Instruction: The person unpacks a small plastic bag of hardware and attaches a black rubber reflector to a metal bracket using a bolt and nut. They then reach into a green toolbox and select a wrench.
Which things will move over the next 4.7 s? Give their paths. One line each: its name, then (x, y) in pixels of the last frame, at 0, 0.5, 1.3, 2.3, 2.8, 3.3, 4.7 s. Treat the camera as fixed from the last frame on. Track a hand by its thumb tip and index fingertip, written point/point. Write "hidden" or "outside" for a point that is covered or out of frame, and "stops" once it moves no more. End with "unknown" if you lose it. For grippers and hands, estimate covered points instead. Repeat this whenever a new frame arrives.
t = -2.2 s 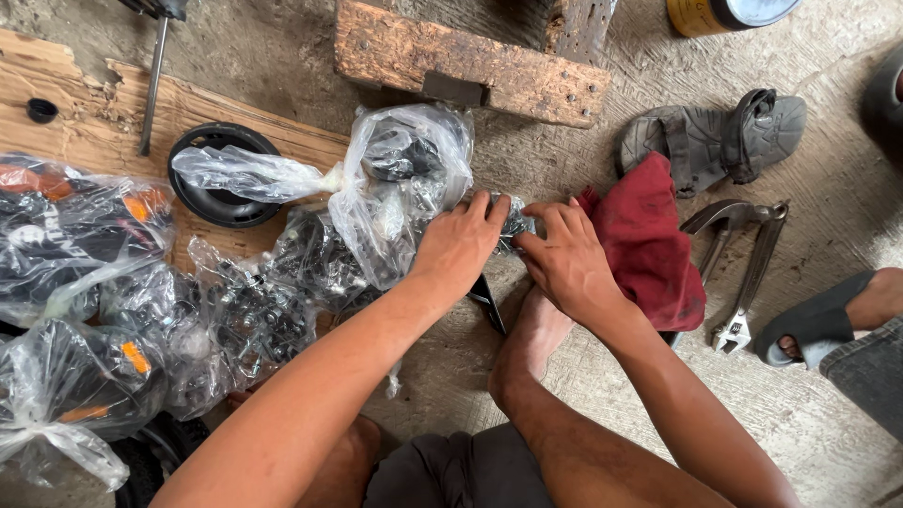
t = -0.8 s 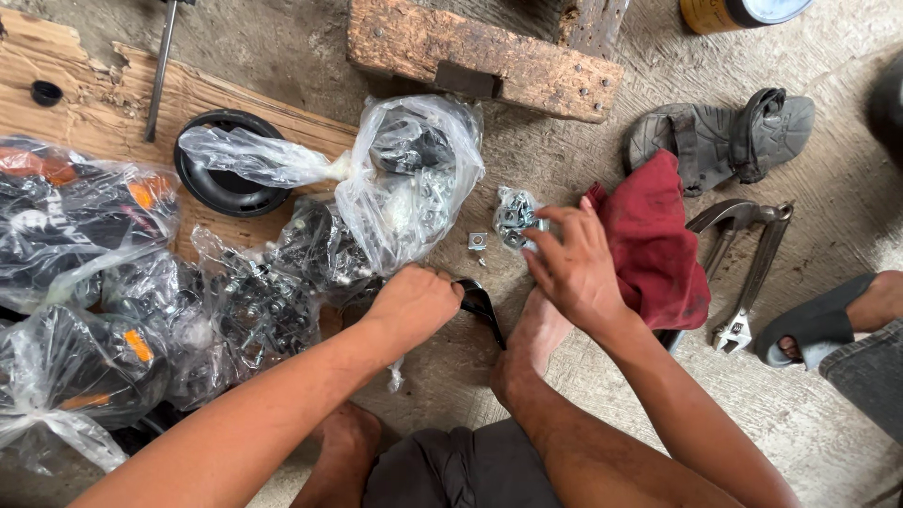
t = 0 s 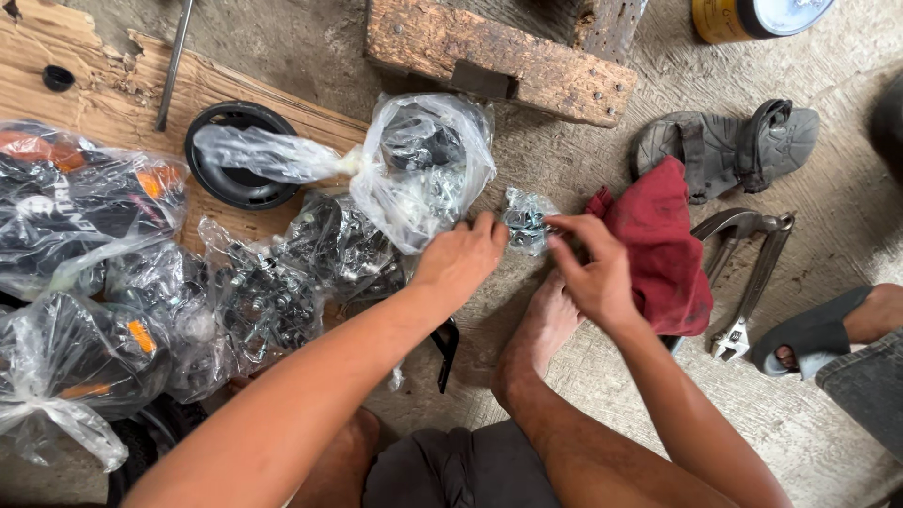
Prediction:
left hand: (470, 255)/(485, 230) (499, 256)/(505, 233) (475, 269)/(487, 263) (470, 271)/(482, 261) (470, 276)/(485, 263) (508, 265)/(512, 242) (414, 354)/(406, 340)
right hand: (550, 243)/(550, 223) (575, 238)/(566, 229) (542, 260)/(538, 249) (518, 236)/(527, 218) (503, 248)/(525, 236) (594, 220)/(590, 234) (454, 320)/(465, 306)

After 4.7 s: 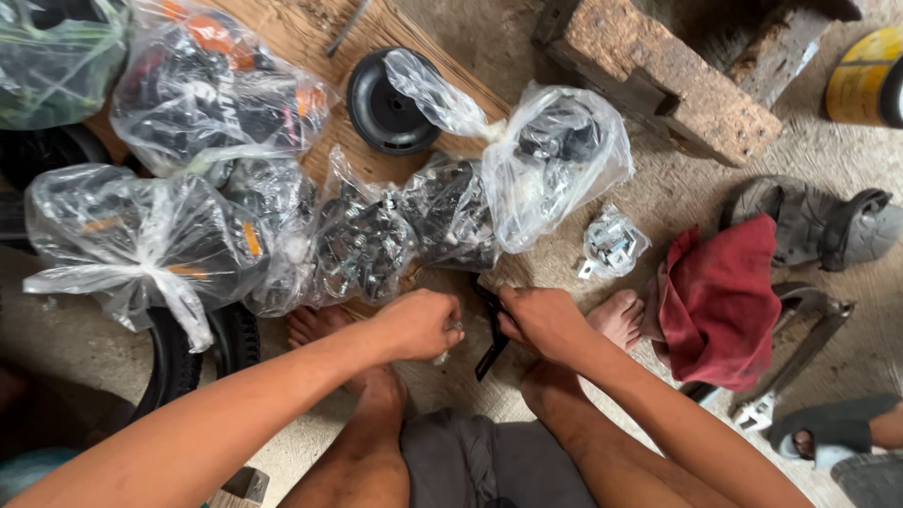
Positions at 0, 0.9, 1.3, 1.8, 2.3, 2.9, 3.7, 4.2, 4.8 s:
black training wheel: (394, 102) (374, 95) (452, 246) (481, 256) (499, 253) (480, 279) (526, 362) (513, 359) (489, 362)
bent black metal bracket: (494, 327) (537, 330) (539, 348) (552, 379) (563, 389) (579, 401) (641, 437) (638, 448) (599, 448)
silver axle bolt: hidden (563, 299) hidden hidden hidden hidden hidden (645, 455) hidden
left hand: (464, 338)/(455, 324) (382, 115)/(359, 57) (432, 203)/(469, 211) (465, 224)/(531, 239) (458, 236)/(511, 252) (435, 242)/(488, 268) (504, 323)/(533, 322) (493, 320)/(519, 325) (469, 316)/(502, 325)
right hand: (503, 317)/(516, 307) (550, 311)/(543, 305) (544, 329)/(557, 328) (533, 372)/(566, 373) (541, 397)/(579, 396) (573, 419)/(599, 422) (641, 482)/(677, 463) (630, 485)/(672, 471) (530, 289)/(514, 254)

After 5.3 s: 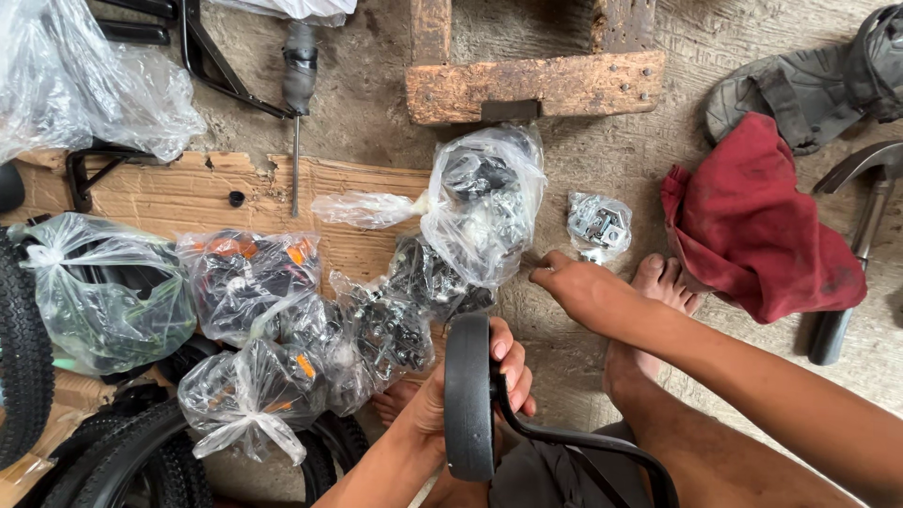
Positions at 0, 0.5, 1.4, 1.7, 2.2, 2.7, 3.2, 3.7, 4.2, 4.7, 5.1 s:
black training wheel: (468, 395) (471, 395) (453, 409) (458, 410) (449, 406) (467, 411) (528, 352) (511, 282) (507, 279) (515, 297) (504, 294)
bent black metal bracket: (590, 442) (591, 439) (581, 442) (583, 440) (574, 429) (567, 419) (521, 408) (479, 398) stops
silver axle bolt: hidden (560, 282) (535, 403) (531, 394) (526, 393) (551, 342) (550, 313) (549, 285) (527, 295) (519, 300) (512, 304)
left hand: (451, 366)/(500, 351) (450, 368)/(498, 351) (452, 379)/(487, 356) (470, 384)/(489, 356) (449, 381)/(476, 358) (425, 369)/(480, 358) (501, 330)/(508, 312) (487, 297)/(491, 277) (498, 303)/(484, 272) (511, 320)/(499, 287) (504, 313)/(487, 271)
right hand: (559, 290)/(534, 276) (560, 300)/(533, 285) (550, 424)/(539, 402) (561, 408)/(542, 388) (557, 408)/(549, 391) (569, 343)/(546, 341) (548, 334)/(534, 315) (579, 314)/(574, 289) (549, 326)/(551, 307) (536, 331)/(545, 308) (561, 300)/(563, 220)

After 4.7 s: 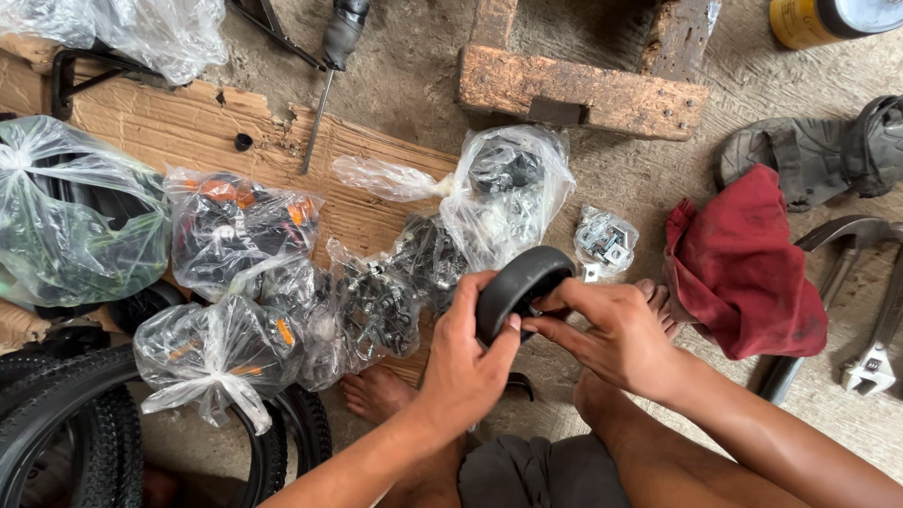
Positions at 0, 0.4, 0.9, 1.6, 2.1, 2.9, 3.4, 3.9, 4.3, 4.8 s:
black training wheel: (523, 294) (514, 289) (449, 281) (399, 277) (389, 295) (406, 259) (402, 232) (360, 259) (371, 266) (393, 247)
bent black metal bracket: (519, 384) (519, 384) (477, 369) (488, 371) (502, 333) (473, 376) (480, 360) (580, 311) (547, 336) (541, 360)
silver axle bolt: (528, 297) (520, 300) (432, 279) (434, 269) (421, 282) (434, 254) (413, 253) (394, 252) (405, 259) (427, 243)
left hand: (516, 315)/(508, 281) (512, 307)/(499, 263) (418, 281)/(451, 263) (366, 280)/(427, 225) (354, 309)/(411, 240) (373, 264)/(424, 214) (370, 227)/(402, 210) (336, 241)/(390, 201) (342, 249)/(408, 209) (362, 243)/(428, 212)
right hand: (534, 331)/(547, 310) (570, 303)/(588, 226) (500, 408)/(489, 361) (505, 393)/(488, 362) (523, 385)/(507, 318) (500, 407)/(458, 298) (524, 361)/(494, 347) (548, 344)/(546, 318) (537, 317)/(497, 294) (505, 300)/(478, 311)

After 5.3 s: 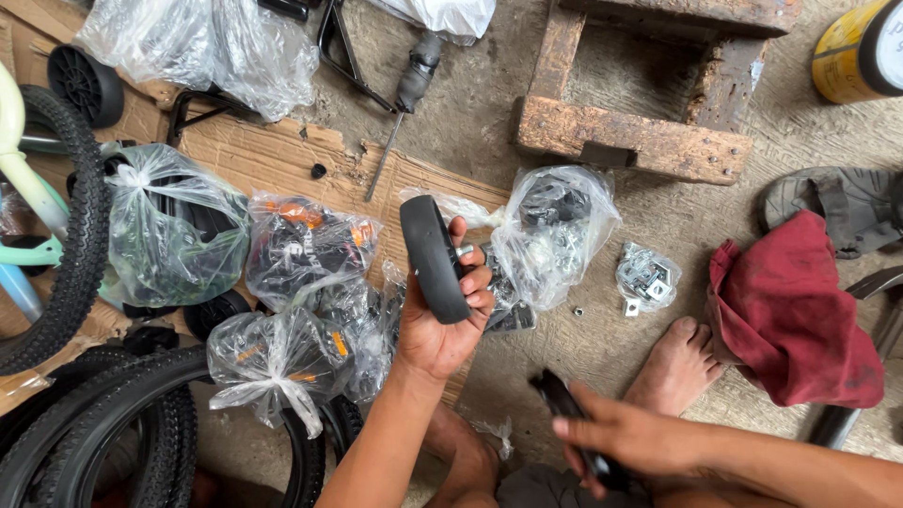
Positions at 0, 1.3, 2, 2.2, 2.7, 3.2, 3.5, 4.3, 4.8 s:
black training wheel: (435, 260) (476, 318) (497, 399) (486, 404) (494, 403) (502, 404) (503, 402) (509, 401) (512, 399)
bent black metal bracket: (578, 428) (584, 384) (606, 448) (599, 451) (601, 447) (603, 445) (604, 444) stops
silver axle bolt: (464, 251) (508, 317) (531, 397) (520, 401) (529, 399) (535, 399) hidden hidden hidden
small silver nut: (577, 310) (577, 310) (567, 328) (564, 332) (559, 341) (551, 398) (544, 399) (548, 396) (553, 394)
left hand: (410, 267)/(461, 227) (451, 315)/(514, 280) (475, 386)/(531, 384) (463, 394)/(516, 388) (471, 389)/(523, 387) (475, 386)/(528, 381) (475, 390)/(530, 378) (477, 389)/(526, 384) (489, 380)/(540, 367)
right hand: (554, 419)/(547, 415) (574, 348)/(563, 399) (581, 334)/(574, 316) (579, 332)/(573, 319) (561, 353)/(562, 339) (560, 419)/(557, 389) (560, 417)/(554, 393) (561, 414)/(556, 390) (559, 411)/(561, 389)

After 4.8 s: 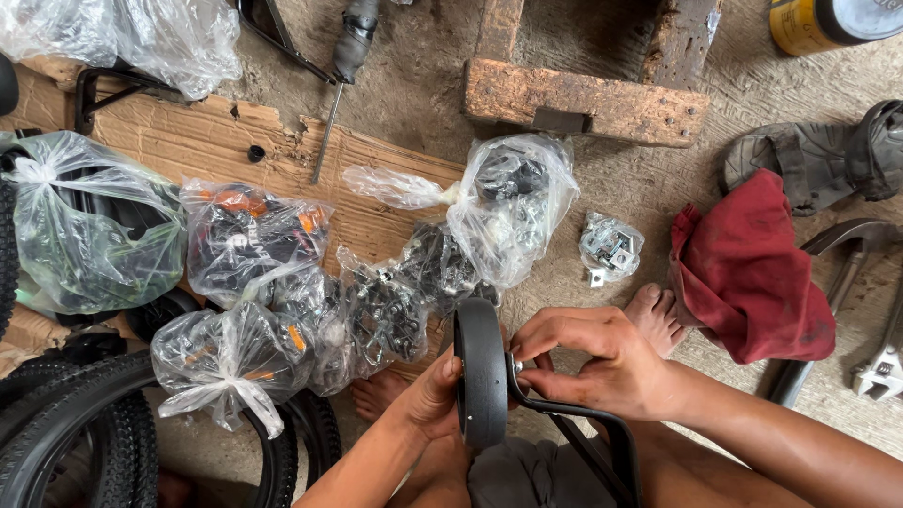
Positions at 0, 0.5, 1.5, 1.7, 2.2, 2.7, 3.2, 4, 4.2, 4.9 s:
black training wheel: (480, 374) (478, 374) (477, 376) (477, 376) (479, 376) (478, 375) (484, 368) (499, 368) (506, 363) (509, 354)
bent black metal bracket: (578, 412) (577, 411) (577, 413) (577, 413) (578, 415) (577, 413) (580, 413) (589, 431) (594, 426) (591, 421)
silver axle bolt: hidden hidden hidden hidden hidden hidden hidden (492, 364) (498, 357) (501, 349)
left hand: (454, 357)/(508, 340) (448, 362)/(505, 342) (447, 365)/(496, 351) (445, 366)/(496, 355) (451, 363)/(506, 346) (446, 366)/(498, 355) (454, 355)/(506, 338) (471, 361)/(513, 343) (480, 358)/(511, 330) (480, 346)/(516, 328)
right hand: (525, 383)/(525, 362) (526, 384)/(520, 364) (525, 387)/(523, 362) (520, 380)/(518, 361) (538, 389)/(524, 369) (564, 390)/(528, 374) (526, 375)/(516, 356) (538, 373)/(503, 359) (543, 360)/(513, 351) (548, 366)/(523, 344)

